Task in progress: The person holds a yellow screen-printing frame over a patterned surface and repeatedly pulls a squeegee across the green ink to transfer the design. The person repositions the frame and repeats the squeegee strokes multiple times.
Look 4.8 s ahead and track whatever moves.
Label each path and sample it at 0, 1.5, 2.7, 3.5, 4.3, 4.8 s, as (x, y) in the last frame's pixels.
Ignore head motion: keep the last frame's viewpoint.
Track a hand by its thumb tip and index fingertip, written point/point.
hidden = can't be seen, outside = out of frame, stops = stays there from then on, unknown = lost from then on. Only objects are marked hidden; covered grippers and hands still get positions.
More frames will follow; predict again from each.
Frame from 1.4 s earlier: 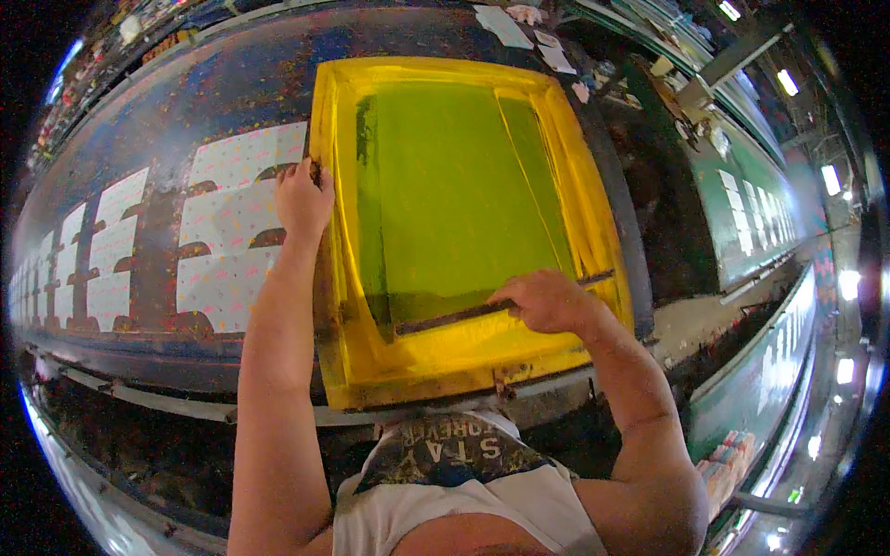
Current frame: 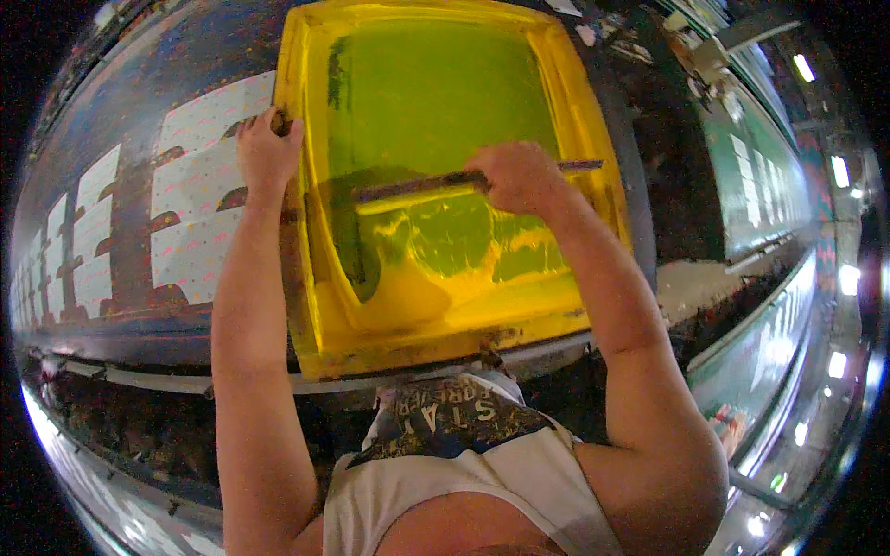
yellow screen-printing frame: (448, 160) (464, 156) (666, 189) (729, 302) (704, 458) (674, 514)
wooden squeegee: (480, 179) (479, 318) (623, 315) (684, 328) (681, 433) (670, 480)
left hand: (295, 122)/(270, 108) (272, 171)/(243, 185) (535, 81)/(504, 56) (717, 185)/(714, 167) (755, 355)/(761, 342) (734, 442)/(741, 436)
right hand: (491, 187)/(472, 173) (628, 240)/(621, 218) (727, 313)/(732, 292) (724, 398)/(723, 400) (666, 514)/(662, 519) (624, 551)/(616, 555)

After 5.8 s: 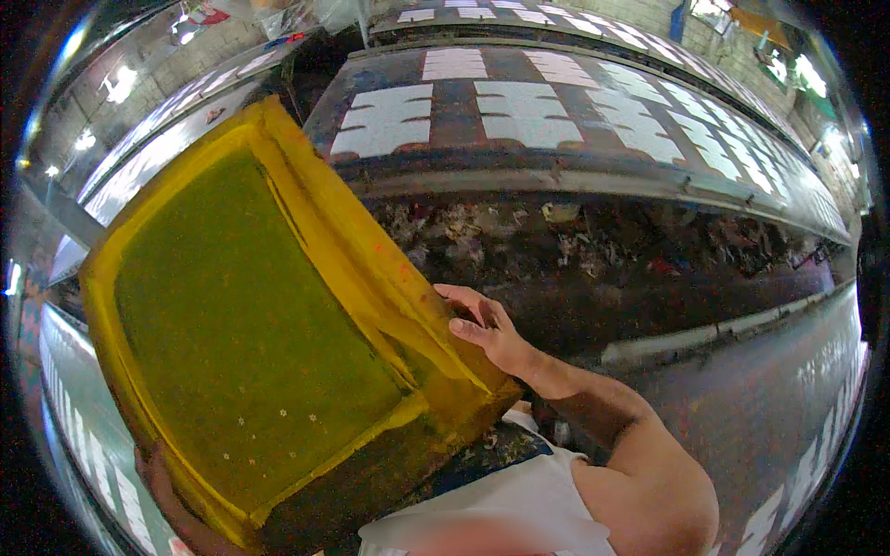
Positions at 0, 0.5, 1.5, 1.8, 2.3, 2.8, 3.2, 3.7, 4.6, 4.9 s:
yellow screen-printing frame: (257, 327) (294, 185) (370, 97) (378, 106) (382, 108) (393, 110) (391, 110) (389, 128) (386, 133) (384, 133)
wooden squeegee: (359, 475) (346, 354) (352, 183) (357, 193) (369, 192) (379, 196) (378, 193) (380, 203) (376, 170) (383, 166)
left hand: (154, 439)/(138, 436) (149, 358)/(136, 353) (278, 146)/(272, 143) (284, 156)/(281, 151) (288, 156)/(282, 152) (297, 155)/(289, 153) (296, 158)/(286, 153) (304, 166)/(292, 166) (321, 147)/(311, 136) (324, 145)/(314, 136)
right hand: (448, 321)/(435, 285) (436, 176)/(423, 173) (456, 115)/(463, 122) (464, 129)/(473, 140) (475, 132)/(483, 139) (484, 134)/(493, 143) (489, 137)/(498, 145) (486, 144)/(497, 143) (393, 173)/(382, 164) (389, 166)/(378, 163)

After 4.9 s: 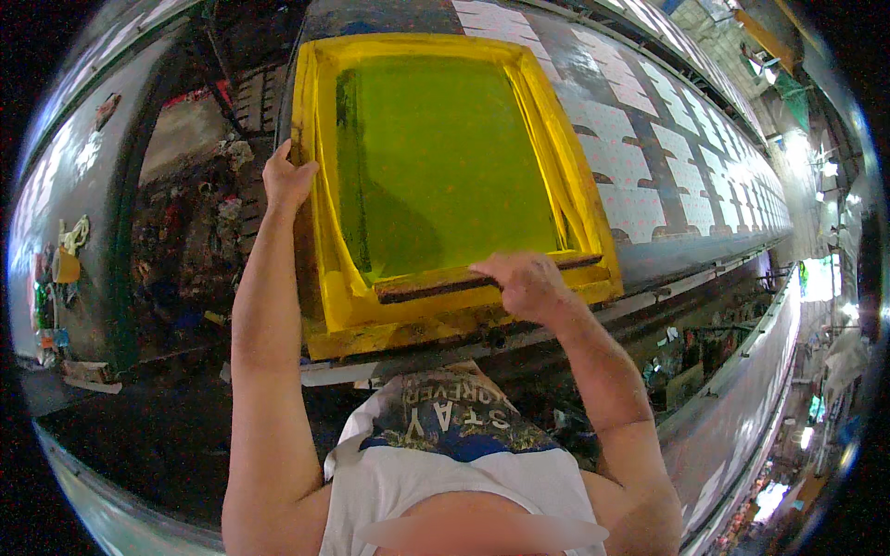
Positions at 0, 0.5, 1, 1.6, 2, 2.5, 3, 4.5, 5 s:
yellow screen-printing frame: (445, 174) (445, 174) (445, 174) (445, 174) (445, 174) (445, 174) (456, 173) (510, 150) (581, 165)
wooden squeegee: (489, 281) (484, 290) (442, 108) (435, 55) (448, 99) (480, 251) (485, 299) (520, 286) (602, 278)
left hand: (311, 163)/(286, 142) (311, 162)/(286, 144) (301, 170)/(276, 157) (296, 177)/(273, 162) (299, 166)/(277, 156) (307, 154)/(284, 143) (292, 156)/(272, 154) (316, 154)/(299, 158) (443, 151)/(416, 150)
right hand: (503, 286)/(477, 269) (497, 297)/(472, 278) (446, 111)/(424, 101) (438, 55)/(423, 45) (447, 101)/(432, 89) (482, 254)/(463, 243) (464, 338)/(461, 298) (622, 190)/(624, 164) (662, 207)/(666, 186)

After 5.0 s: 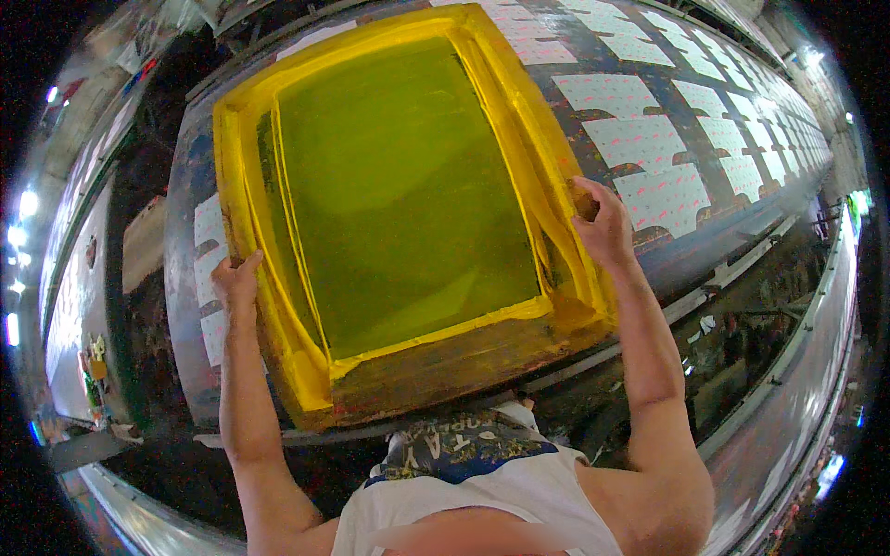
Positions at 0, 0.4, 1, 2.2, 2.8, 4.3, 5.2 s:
yellow screen-printing frame: (403, 206) (439, 193) (448, 204) (456, 200) (449, 206) stops
wooden squeegee: (448, 357) (492, 347) (502, 345) (503, 338) (443, 149) (458, 188) (502, 343)
left hand: (257, 252)/(244, 257) (287, 243)/(269, 249) (306, 246)/(289, 251) (327, 226)/(308, 204) (319, 247)/(291, 227) (310, 234)/(292, 229) (295, 226)/(279, 222)
right hand: (577, 215)/(577, 178) (610, 208)/(611, 173) (611, 228)/(612, 189) (526, 346)/(495, 329) (443, 155)/(425, 147) (460, 190)/(438, 183) (503, 385)/(490, 348)

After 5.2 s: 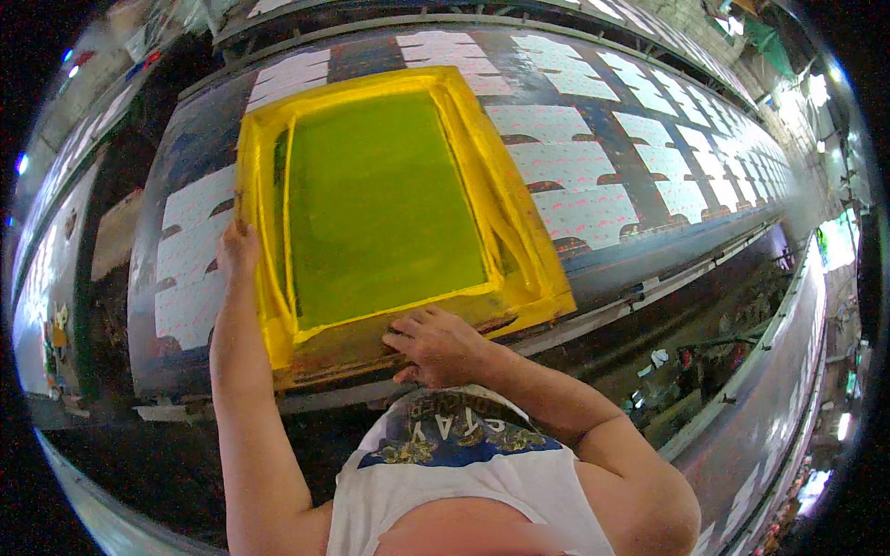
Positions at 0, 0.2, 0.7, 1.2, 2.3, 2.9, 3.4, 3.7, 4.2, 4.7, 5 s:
yellow screen-printing frame: (382, 215) (376, 219) (377, 221) (387, 212) (542, 179) (548, 184) stops
wooden squeegee: (406, 334) (392, 344) (405, 354) (410, 348) (601, 285) (604, 284) (609, 273) (613, 262) (604, 257) (538, 127) (518, 89)
left hand: (249, 226)/(236, 220) (237, 231)/(223, 233) (241, 248)/(233, 246) (235, 246)/(233, 247) (424, 187)/(401, 184) (434, 196)/(416, 191) (437, 182)/(409, 163) (444, 177)/(414, 157) (446, 178)/(416, 158) (436, 190)/(408, 175) (438, 190)/(410, 182)
right hand: (405, 374)/(395, 338) (470, 306)/(462, 275) (521, 231)/(526, 196) (530, 213)/(530, 176) (652, 202)/(651, 178) (652, 204)/(653, 178) (643, 277)/(625, 263) (627, 264)/(607, 256) (616, 257)/(598, 245) (540, 130)/(531, 126) (519, 90)/(509, 86)

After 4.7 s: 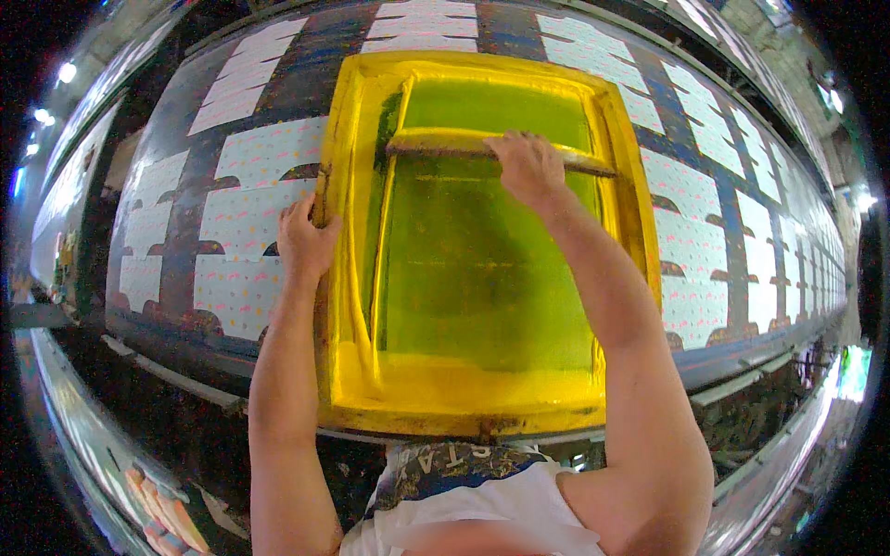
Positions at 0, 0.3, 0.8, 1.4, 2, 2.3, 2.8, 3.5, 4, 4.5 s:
yellow screen-printing frame: (483, 236) (483, 236) (483, 236) (483, 236) (483, 236) (500, 236) (496, 240) (517, 238) (615, 239) (671, 251)
wooden squeegee: (503, 150) (503, 89) (501, 80) (506, 254) (499, 389) (498, 398) (478, 390) (489, 405) (593, 385) (676, 379)
left hand: (333, 217)/(310, 194) (331, 220)/(305, 206) (327, 221)/(305, 209) (339, 200)/(317, 188) (341, 185)/(323, 177) (325, 186)/(310, 192) (313, 198)/(293, 206) (303, 218)/(293, 212) (408, 192)/(395, 179) (562, 224)/(541, 209)
right hand: (504, 156)/(494, 146) (502, 90)/(492, 83) (505, 88)/(498, 78) (516, 259)/(505, 248) (480, 403)/(490, 375) (504, 423)/(506, 388) (628, 325)/(648, 291) (655, 310)/(666, 275) (708, 299)/(714, 272) (737, 309)/(743, 285)

